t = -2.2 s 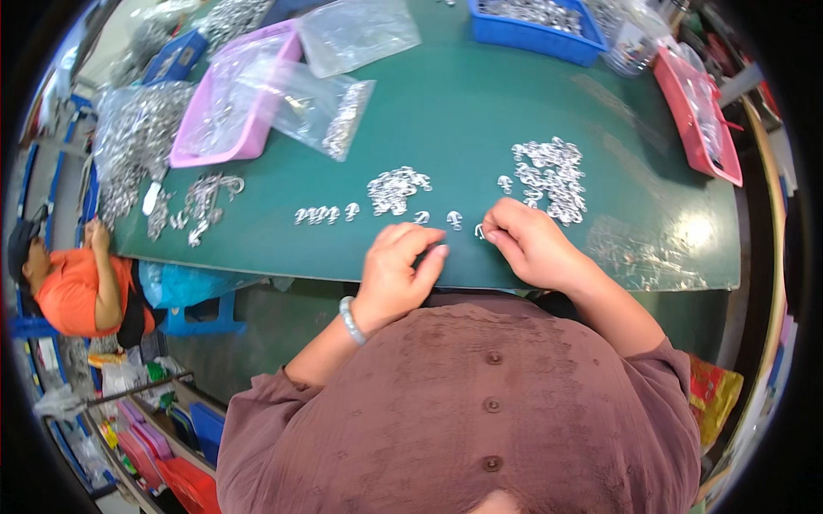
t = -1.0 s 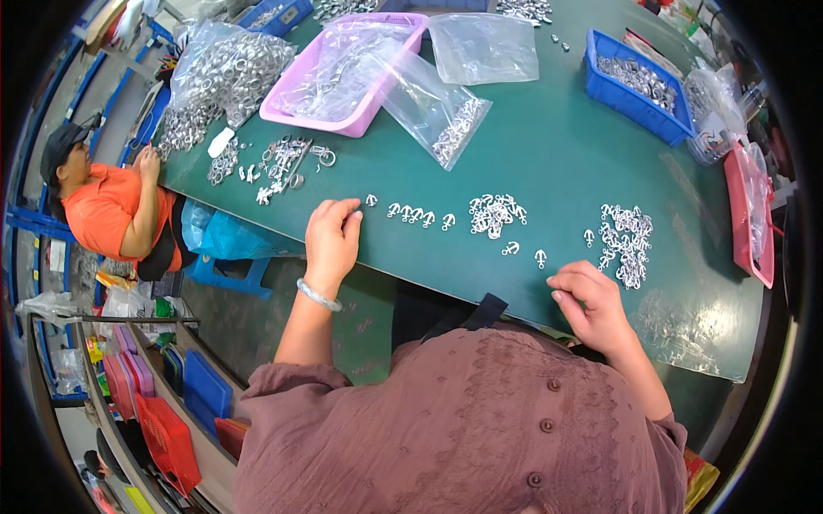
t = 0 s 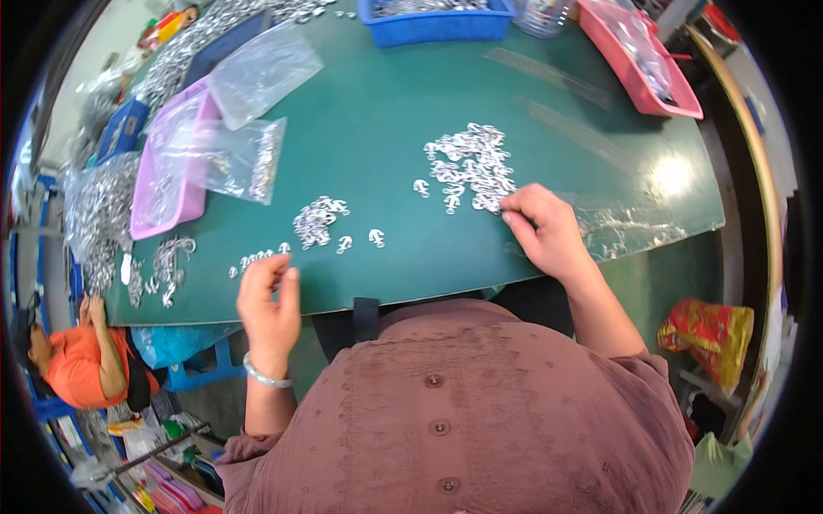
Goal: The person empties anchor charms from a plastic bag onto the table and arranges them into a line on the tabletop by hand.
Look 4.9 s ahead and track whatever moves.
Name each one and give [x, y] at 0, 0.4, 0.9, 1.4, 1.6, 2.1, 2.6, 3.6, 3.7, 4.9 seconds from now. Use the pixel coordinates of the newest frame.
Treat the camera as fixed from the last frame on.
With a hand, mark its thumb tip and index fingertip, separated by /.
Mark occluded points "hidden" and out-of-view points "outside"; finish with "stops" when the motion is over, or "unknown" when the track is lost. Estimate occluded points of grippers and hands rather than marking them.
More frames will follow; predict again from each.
silver anchor charm: hidden hidden hidden [487, 213] [485, 212] [461, 211] [440, 199] [424, 204] [426, 203] [429, 217]
silver anchor charm: hidden hidden hidden hidden hidden [496, 195] [489, 167] hidden hidden hidden
left hand: [288, 267]/[285, 256] [448, 224]/[453, 207] [476, 211]/[478, 199] [468, 209]/[462, 201] [479, 219]/[477, 208] [447, 212]/[450, 214] [444, 194]/[450, 179] [430, 199]/[432, 189] [428, 200]/[431, 191] [433, 213]/[438, 198]
right hand: [507, 216]/[505, 208] [506, 213]/[507, 204] [517, 202]/[516, 200] [536, 195]/[532, 192] [527, 198]/[523, 193] [508, 185]/[507, 181] [503, 164]/[500, 157] [495, 105]/[487, 92] [500, 122]/[492, 111] [489, 218]/[487, 203]

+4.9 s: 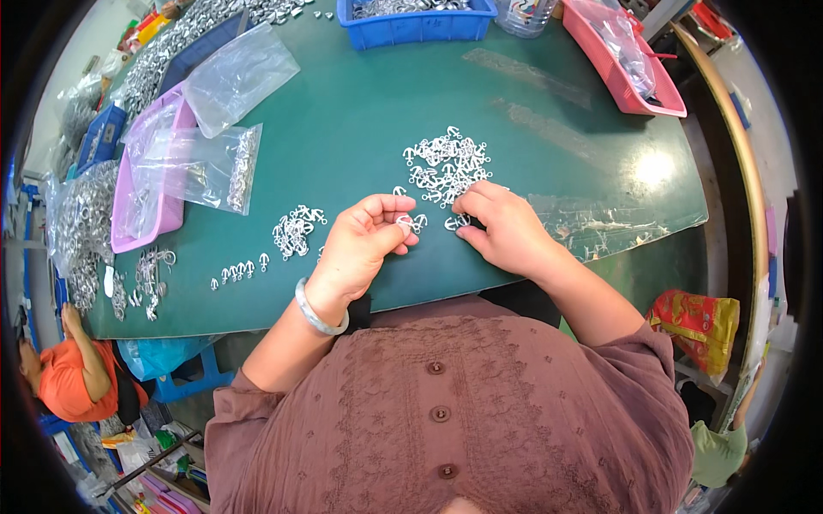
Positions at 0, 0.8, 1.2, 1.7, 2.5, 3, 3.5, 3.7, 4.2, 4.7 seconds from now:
silver anchor charm: [404, 224] [408, 248] [407, 246] [415, 235] [417, 237] [415, 263] [411, 261] [410, 259] [401, 254] [393, 249]
silver anchor charm: [419, 222] [419, 222] [419, 222] [419, 222] [419, 222] [419, 222] [419, 222] [419, 222] [419, 226] [404, 227]
silver anchor charm: [455, 222] [451, 213] [454, 218] [438, 228] [458, 219] [433, 245] [422, 235] [418, 233] hidden hidden
left hand: [408, 219]/[413, 204] [400, 242]/[405, 226] [410, 246]/[403, 232] [424, 237]/[422, 218] [414, 234]/[418, 225] [427, 227]/[434, 238] [414, 231]/[421, 231] [412, 230]/[418, 229] [392, 221]/[401, 213] [396, 218]/[405, 220]
right hand: [465, 222]/[463, 207] [457, 214]/[456, 211] [462, 208]/[458, 210] [447, 217]/[442, 220] [473, 222]/[478, 214] [447, 236]/[445, 233] [448, 199]/[444, 190] [443, 207]/[441, 196] [431, 217]/[431, 213] [426, 193]/[420, 184]

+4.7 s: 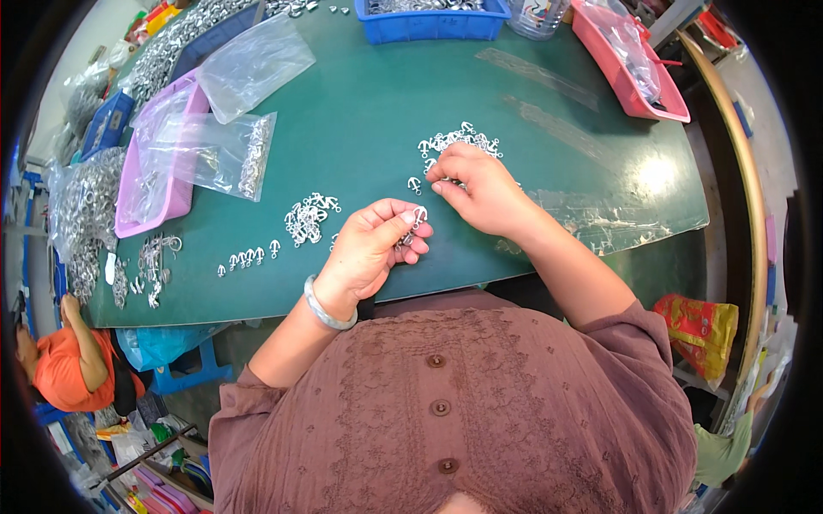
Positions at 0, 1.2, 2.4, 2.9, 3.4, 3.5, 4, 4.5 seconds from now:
silver anchor charm: [414, 185] [364, 211] hidden hidden hidden hidden hidden hidden
silver anchor charm: [274, 248] [274, 248] hidden [279, 248] [276, 283] [280, 280] hidden hidden
silver anchor charm: [405, 238] [360, 250] [290, 324] [283, 322] [287, 305] [288, 303] [296, 287] [300, 241]
left hand: [409, 208]/[417, 210] [351, 213]/[371, 214] [283, 299]/[295, 301] [274, 297]/[289, 298] [271, 277]/[290, 271] [274, 276]/[292, 271] [286, 259]/[300, 259] [312, 231]/[312, 232]
right hand: [439, 184]/[433, 176] [372, 203]/[371, 204] [273, 242]/[279, 240] [289, 236]/[288, 232] [286, 267]/[288, 260] [289, 257]/[288, 251] [304, 255]/[304, 248] [380, 211]/[374, 206]

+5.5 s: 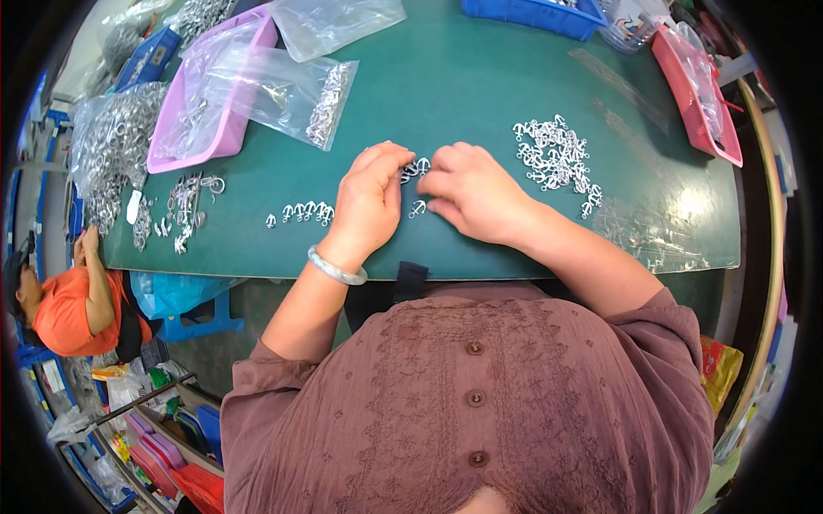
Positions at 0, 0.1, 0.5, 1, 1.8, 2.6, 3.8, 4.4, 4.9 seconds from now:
silver anchor charm: [429, 202] [426, 201] [415, 200] [415, 191] [443, 186] hidden hidden hidden hidden
silver anchor charm: hidden hidden hidden hidden hidden [510, 141] [498, 171] [486, 169] [473, 176]
left hand: [399, 163]/[408, 152] [392, 166]/[403, 155] [400, 209]/[400, 204] [404, 205]/[420, 202] [397, 196]/[377, 149] [465, 169]/[461, 143] [479, 158]/[506, 170] [467, 152]/[498, 157] [470, 168]/[485, 160]
right hand: [435, 200]/[433, 191] [430, 204]/[426, 199] [420, 189]/[420, 188] [427, 183]/[425, 186] [465, 154]/[457, 149] [521, 134]/[518, 128] [510, 169]/[504, 162] [528, 159]/[527, 149] [529, 152]/[525, 143]

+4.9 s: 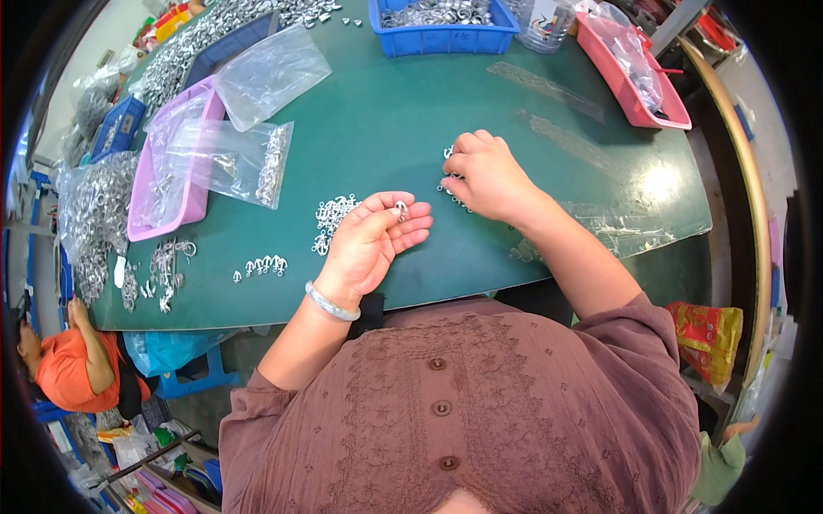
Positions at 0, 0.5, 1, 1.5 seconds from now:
silver anchor charm: [400, 211] [409, 234] stops
left hand: [396, 204]/[409, 194] [410, 204]/[417, 205] [409, 204]/[415, 204] [414, 208]/[422, 208]
right hand: [456, 176]/[451, 169] [428, 201]/[418, 196] [429, 191]/[425, 194] [430, 195]/[427, 200]

